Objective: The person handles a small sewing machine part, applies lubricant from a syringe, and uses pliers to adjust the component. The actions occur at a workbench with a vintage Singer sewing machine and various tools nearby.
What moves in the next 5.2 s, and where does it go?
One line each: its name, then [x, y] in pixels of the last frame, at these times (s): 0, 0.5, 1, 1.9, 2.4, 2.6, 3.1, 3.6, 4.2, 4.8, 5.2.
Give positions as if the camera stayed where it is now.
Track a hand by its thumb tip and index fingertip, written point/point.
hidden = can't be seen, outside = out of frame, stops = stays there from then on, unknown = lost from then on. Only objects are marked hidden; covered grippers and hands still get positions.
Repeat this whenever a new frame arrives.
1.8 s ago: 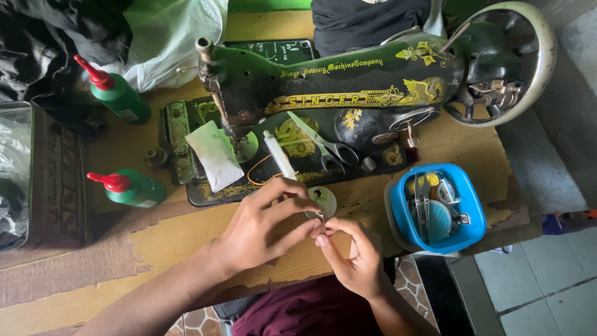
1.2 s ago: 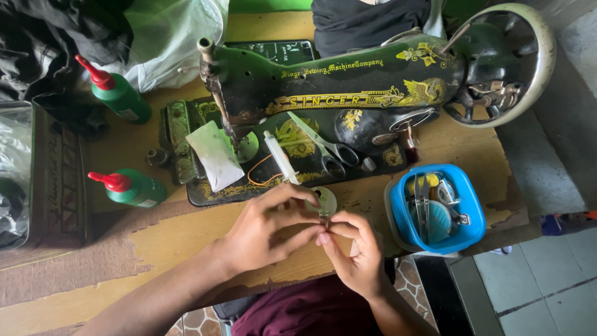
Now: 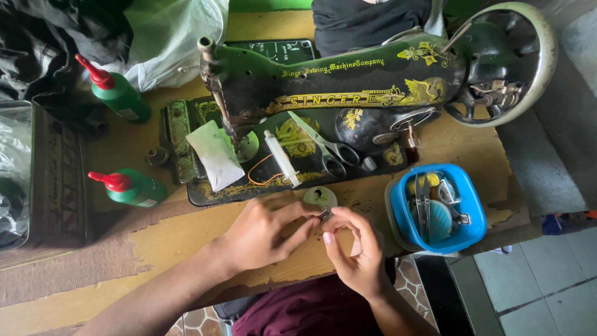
small flat metal clipper-like tool: [325, 215] [330, 223] [328, 225] [328, 223] [328, 216] [328, 216] [327, 220] [324, 228] [324, 234] [325, 230] [320, 231]
left hand: [313, 225]/[314, 213] [317, 238]/[323, 227] [313, 237]/[323, 228] [310, 225]/[323, 204] [307, 216]/[313, 205] [306, 217]/[312, 199] [306, 216]/[312, 201] [311, 220]/[318, 205] [311, 221]/[320, 203] [312, 225]/[324, 209] [311, 227]/[324, 211]
right hand: [327, 234]/[337, 209] [327, 234]/[335, 222] [327, 236]/[334, 225] [343, 232]/[353, 220] [338, 234]/[347, 214] [337, 234]/[347, 214] [346, 233]/[351, 213] [337, 245]/[338, 231] [324, 248]/[327, 245] stops

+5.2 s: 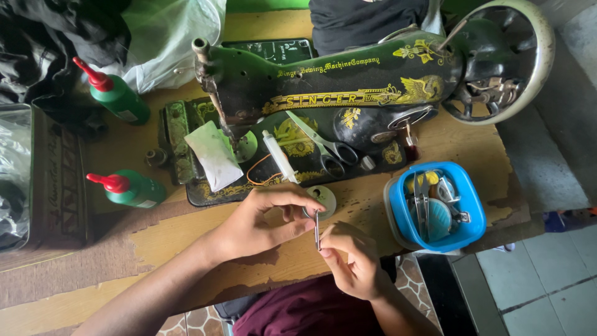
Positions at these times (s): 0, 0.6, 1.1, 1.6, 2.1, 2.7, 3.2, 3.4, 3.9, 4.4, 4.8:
small flat metal clipper-like tool: [317, 231] [322, 225] [326, 222] [326, 220] [324, 219] [326, 224] [325, 225] [320, 228] [323, 228] [330, 225] [328, 218]
left hand: [309, 226]/[321, 210] [308, 221]/[310, 211] [307, 219]/[310, 211] [307, 218]/[311, 210] [301, 212]/[309, 208] [295, 220]/[312, 216] [294, 223]/[315, 220] [296, 226]/[312, 224] [296, 226]/[317, 226] [295, 223]/[318, 213] [300, 215]/[315, 203]
right hand: [321, 248]/[325, 242] [326, 241]/[330, 230] [332, 235]/[333, 226] [329, 234]/[328, 229] [332, 235]/[327, 226] [331, 238]/[323, 230] [327, 238]/[323, 235] [327, 240]/[324, 240] [328, 238]/[325, 239] [329, 239]/[324, 227] [325, 236]/[325, 234]

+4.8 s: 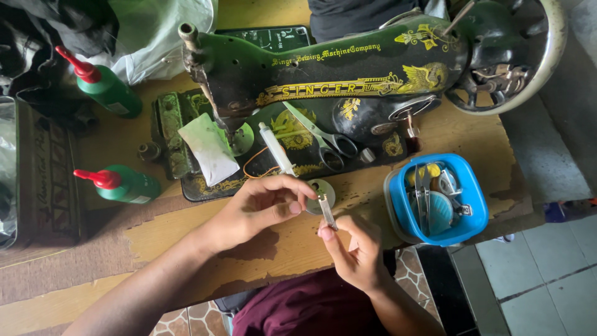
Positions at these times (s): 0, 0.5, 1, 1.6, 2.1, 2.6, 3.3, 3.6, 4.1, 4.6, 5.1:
small flat metal clipper-like tool: [327, 212] [325, 214] [327, 210] [325, 207] [319, 211] [314, 217] [318, 214] [319, 213] [316, 213] [318, 215] [322, 215]
left hand: [298, 209]/[314, 197] [296, 210]/[317, 200] [296, 213]/[317, 204] [295, 215]/[317, 207] [294, 214]/[314, 209] [300, 211]/[310, 195] [299, 232]/[318, 201] [296, 223]/[312, 199] [293, 214]/[306, 189] [299, 210]/[309, 200] [305, 237]/[316, 213]
right hand: [324, 230]/[324, 228] [322, 227]/[325, 225] [329, 220]/[327, 210] [332, 217]/[328, 197] [332, 220]/[323, 199] [325, 222]/[319, 197] [326, 222]/[334, 191] [327, 220]/[334, 194] [320, 222]/[330, 206] [318, 226]/[326, 213] [335, 220]/[337, 209]

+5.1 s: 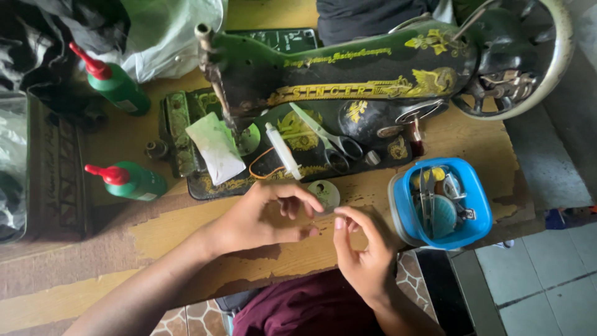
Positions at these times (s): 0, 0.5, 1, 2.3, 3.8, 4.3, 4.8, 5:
small flat metal clipper-like tool: [326, 214] [326, 224] [330, 238] [327, 228] [322, 228] [314, 215] [308, 212] [307, 211]
left hand: [310, 235]/[322, 211] [314, 245]/[321, 222] [318, 259]/[322, 245] [312, 234]/[320, 225] [310, 219]/[320, 207] [304, 209]/[318, 198] [303, 200]/[308, 195] [302, 200]/[305, 195]
right hand: [340, 219]/[342, 208] [338, 218]/[338, 205] [338, 227]/[343, 226] [334, 226]/[342, 221] [330, 235]/[331, 224] [318, 236]/[322, 226] [308, 231]/[311, 225] [307, 232]/[310, 226]

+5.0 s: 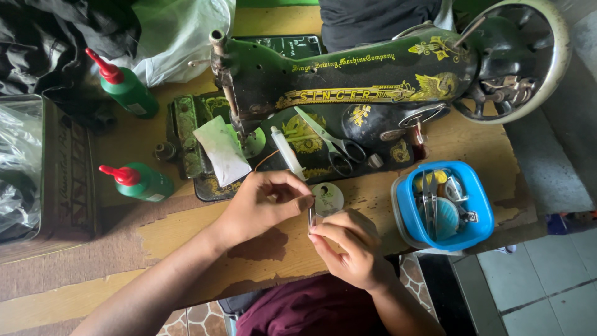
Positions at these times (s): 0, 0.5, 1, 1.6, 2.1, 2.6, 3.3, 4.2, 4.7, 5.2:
small flat metal clipper-like tool: [312, 215] [318, 214] [322, 202] [326, 197] [332, 201] [327, 210] [326, 209] [333, 226] [328, 210] [330, 216]
white plastic syringe: [287, 154] [287, 154] [288, 154] [292, 154] [307, 186] [303, 185] [303, 187] [300, 190] [306, 196] [310, 206]
left hand: [307, 204]/[310, 199] [300, 193]/[303, 189] [280, 205]/[303, 161] [283, 200]/[303, 174] [294, 199]/[309, 168] [306, 196]/[306, 169] [307, 198]/[307, 172] [311, 202]/[300, 178] [309, 214]/[311, 189] [317, 229]/[317, 203]
right hand: [312, 235]/[315, 229] [312, 233]/[317, 228] [320, 220]/[322, 215] [326, 215]/[328, 208] [334, 216]/[336, 209] [334, 228]/[335, 220] [331, 227]/[331, 222] [339, 233]/[339, 226] [328, 216]/[333, 207] [328, 217]/[334, 209]

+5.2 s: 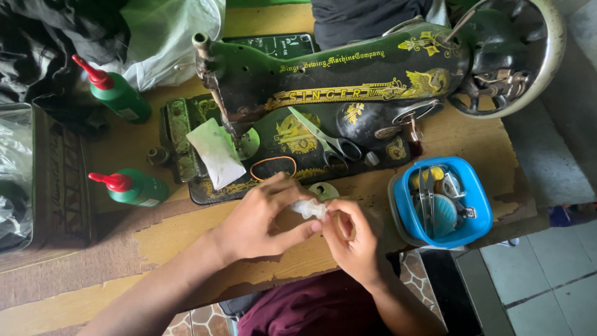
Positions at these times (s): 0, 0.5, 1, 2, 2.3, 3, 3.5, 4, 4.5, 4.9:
white plastic syringe: [304, 207] [304, 205] [305, 208] [302, 219] [304, 213] [305, 209] [308, 210] [306, 199] [300, 196] [299, 197]
left hand: [312, 229]/[312, 203] [308, 215]/[303, 201] [314, 227]/[311, 202] [316, 238]/[336, 209] [315, 230]/[325, 211] [314, 221]/[311, 203] [317, 220]/[311, 208] [311, 213]/[327, 176] [311, 209]/[317, 187] [310, 211]/[316, 189]
right hand: [324, 217]/[329, 209] [323, 223]/[328, 210] [330, 223]/[331, 213] [338, 234]/[325, 231] [332, 226]/[337, 216] [325, 220]/[338, 219] [326, 219]/[338, 225] [329, 217]/[339, 211] [336, 214]/[345, 210] [337, 217]/[346, 211]

